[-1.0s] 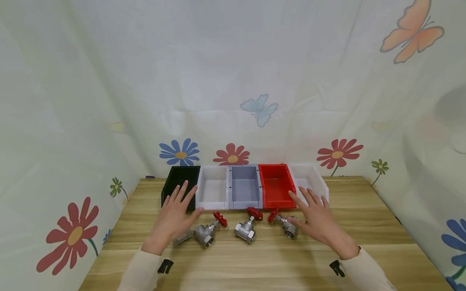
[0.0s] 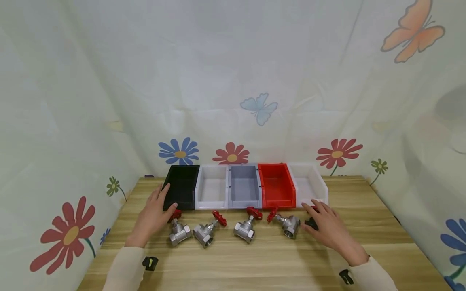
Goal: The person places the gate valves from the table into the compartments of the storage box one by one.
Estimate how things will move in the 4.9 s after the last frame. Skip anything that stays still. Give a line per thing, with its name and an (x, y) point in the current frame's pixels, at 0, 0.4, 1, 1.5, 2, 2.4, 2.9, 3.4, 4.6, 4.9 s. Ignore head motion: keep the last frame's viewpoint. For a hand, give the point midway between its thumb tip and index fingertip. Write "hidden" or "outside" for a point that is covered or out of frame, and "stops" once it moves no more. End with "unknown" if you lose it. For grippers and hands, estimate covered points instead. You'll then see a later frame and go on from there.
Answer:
black gate valve with red handwheel: (312, 222) (312, 222) (312, 222) (312, 222) (314, 220) (314, 220) (313, 220) (317, 219) (318, 199) (317, 192)
right hand: (297, 213) (300, 217) (302, 222) (301, 224) (300, 224) (299, 224) (299, 225) (303, 225) (304, 204) (303, 198)

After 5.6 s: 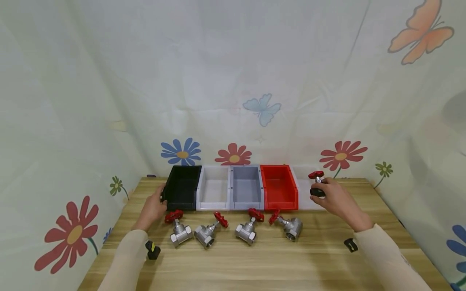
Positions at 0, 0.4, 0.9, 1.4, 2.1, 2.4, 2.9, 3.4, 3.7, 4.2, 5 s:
black gate valve with red handwheel: (319, 186) (317, 182) (314, 180) (311, 183) (308, 184) (307, 184) (307, 185) (306, 186) (305, 186) (305, 188) (307, 189)
right hand: (305, 193) (303, 189) (300, 186) (298, 189) (295, 188) (295, 189) (294, 190) (294, 189) (294, 190) (294, 192) (297, 185)

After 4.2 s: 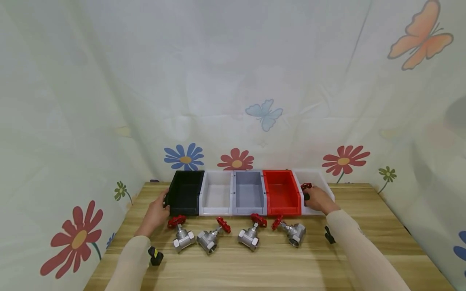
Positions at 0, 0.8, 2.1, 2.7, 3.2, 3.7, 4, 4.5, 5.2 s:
right hand: (297, 197) (300, 190) (296, 199) (293, 208) (288, 218) (283, 226) (281, 230) (281, 235) (282, 239)

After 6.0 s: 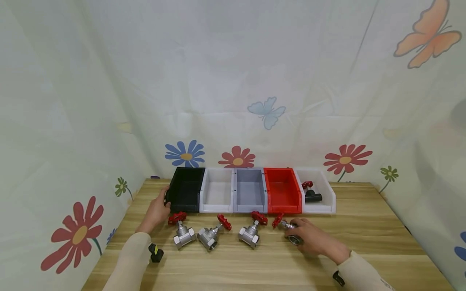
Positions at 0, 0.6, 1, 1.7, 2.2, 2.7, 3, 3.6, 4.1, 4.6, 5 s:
silver gate valve with red handwheel: (291, 229) (290, 229) (291, 229) (291, 228) (292, 222) (294, 216) (294, 211) (293, 201) (292, 193) (289, 188) (286, 184)
right hand: (285, 239) (284, 239) (285, 239) (286, 239) (287, 235) (286, 228) (285, 224) (283, 213) (281, 206) (277, 199) (274, 194)

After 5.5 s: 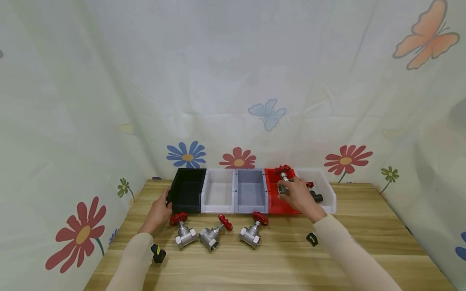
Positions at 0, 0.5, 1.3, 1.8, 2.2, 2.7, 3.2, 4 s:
silver gate valve with red handwheel: (285, 182) (284, 182) (283, 185) (281, 187) stops

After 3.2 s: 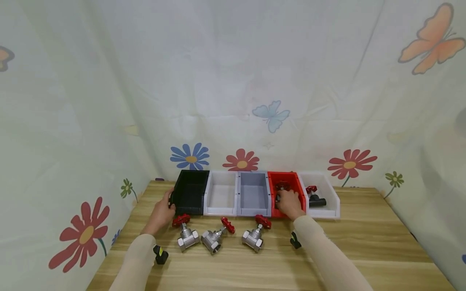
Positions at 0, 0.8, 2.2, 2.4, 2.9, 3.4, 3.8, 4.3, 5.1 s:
right hand: (271, 198) (272, 196) (265, 193) (261, 195) (252, 206) (247, 218) (245, 224) (244, 227) (241, 231)

